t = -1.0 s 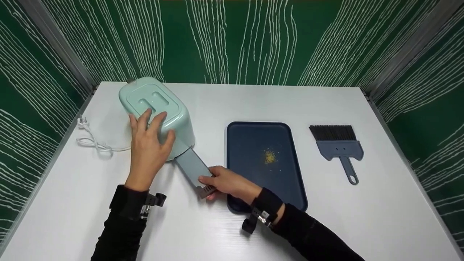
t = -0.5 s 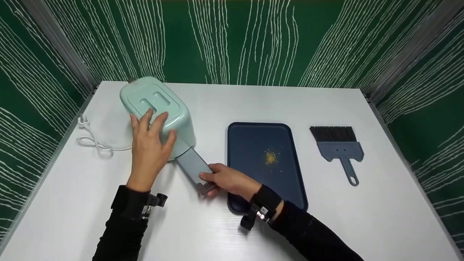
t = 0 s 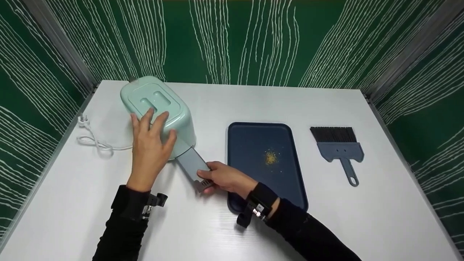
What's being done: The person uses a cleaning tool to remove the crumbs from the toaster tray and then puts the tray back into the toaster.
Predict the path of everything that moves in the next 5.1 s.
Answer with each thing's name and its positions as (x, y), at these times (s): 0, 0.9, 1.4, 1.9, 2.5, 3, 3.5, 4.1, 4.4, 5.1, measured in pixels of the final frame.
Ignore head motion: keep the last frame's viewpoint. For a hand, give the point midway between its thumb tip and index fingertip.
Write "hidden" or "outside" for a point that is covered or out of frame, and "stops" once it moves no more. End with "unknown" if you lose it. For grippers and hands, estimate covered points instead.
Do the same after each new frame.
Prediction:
gray toaster crumb tray: (193, 167) (192, 164) (192, 164) (192, 161) (188, 162) (186, 160) (185, 158) stops
right hand: (206, 172) (205, 174) (210, 174) (210, 167) (203, 161) (199, 155) (196, 155) (198, 156) (198, 155) (197, 160)

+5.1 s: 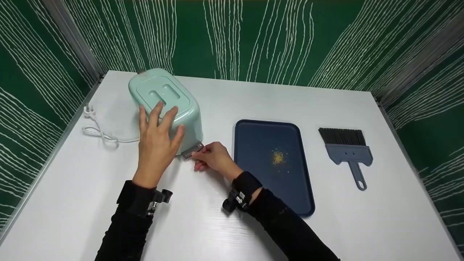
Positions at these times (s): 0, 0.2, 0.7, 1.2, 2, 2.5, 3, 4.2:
left hand: (189, 116) (189, 117) (190, 116) (190, 116) (189, 116) (189, 115) (189, 117) (221, 121)
right hand: (204, 156) (203, 156) (201, 155) (199, 154) (200, 152) (200, 150) (201, 155) (264, 145)

